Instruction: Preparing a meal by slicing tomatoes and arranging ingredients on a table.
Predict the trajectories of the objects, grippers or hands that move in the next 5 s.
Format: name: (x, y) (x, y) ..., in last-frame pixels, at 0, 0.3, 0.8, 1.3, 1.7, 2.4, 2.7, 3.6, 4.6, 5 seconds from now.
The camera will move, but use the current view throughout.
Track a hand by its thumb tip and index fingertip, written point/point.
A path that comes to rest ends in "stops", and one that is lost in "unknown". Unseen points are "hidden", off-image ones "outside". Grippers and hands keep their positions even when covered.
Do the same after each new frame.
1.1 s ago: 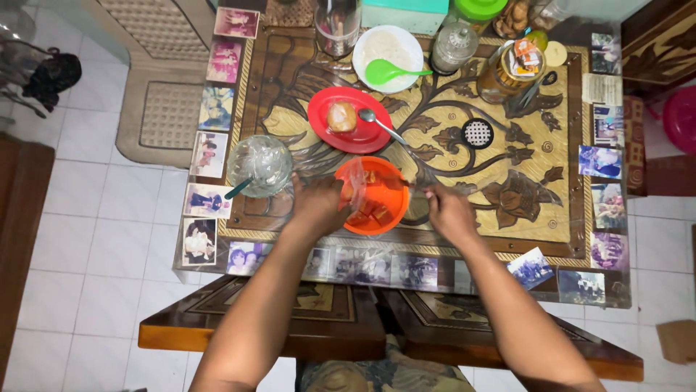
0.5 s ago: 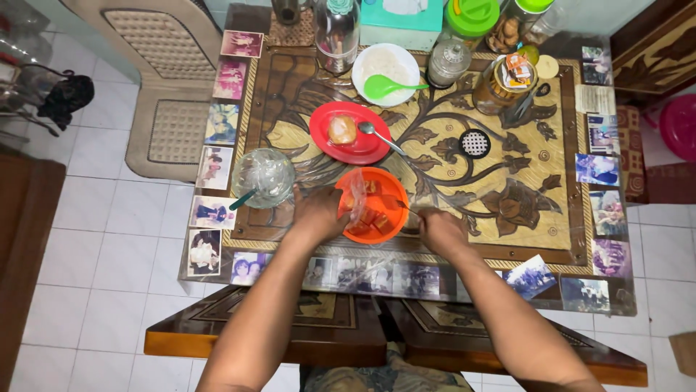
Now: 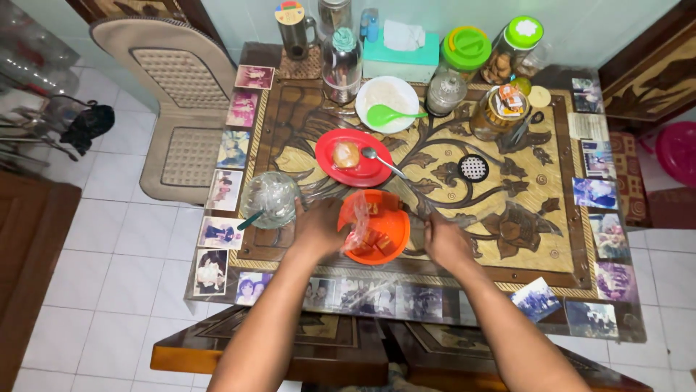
metal fork: (413, 215) (415, 195) (408, 209) (406, 210) (411, 211) (409, 214) (410, 216) (450, 220) (403, 191) (394, 186)
red-orange tomato chunk: (389, 203) (391, 184) (382, 197) (381, 201) (387, 201) (384, 204) (386, 208) (419, 199) hidden hidden
left hand: (350, 229)/(340, 206) (359, 233)/(341, 196) (368, 232)/(341, 193) (364, 229)/(341, 201) (368, 234)/(339, 200) (366, 233)/(340, 188) (364, 232)/(340, 190) (359, 227)/(350, 195) (355, 225)/(343, 206) (350, 239)/(337, 223)
right hand: (427, 225)/(430, 225) (432, 214)/(434, 214) (426, 221)/(429, 220) (426, 222)/(430, 223) (427, 222)/(432, 223) (425, 222)/(429, 223) (426, 223)/(431, 223) (458, 228)/(452, 221) (451, 224)/(458, 236) (398, 190)/(399, 189)

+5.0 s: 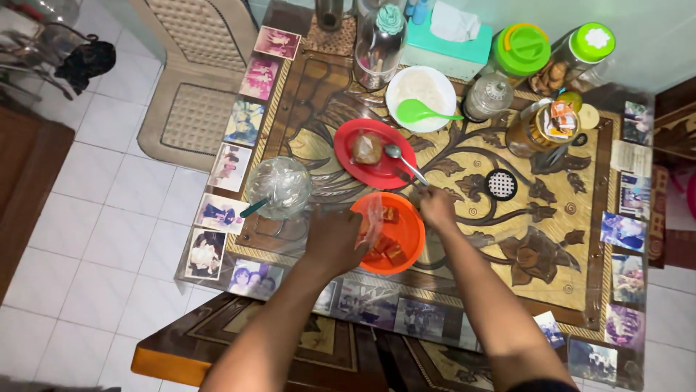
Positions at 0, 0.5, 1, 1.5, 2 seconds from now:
metal fork: (414, 185) (400, 172) stops
left hand: (366, 245)/(355, 225) (366, 245)/(354, 226) (341, 225)/(336, 220) (354, 223)/(352, 217) (351, 224)/(349, 217)
right hand: (420, 192)/(420, 190) (412, 204)/(414, 198) (382, 203)/(382, 197) (386, 206)/(393, 204) (403, 208)/(404, 205)

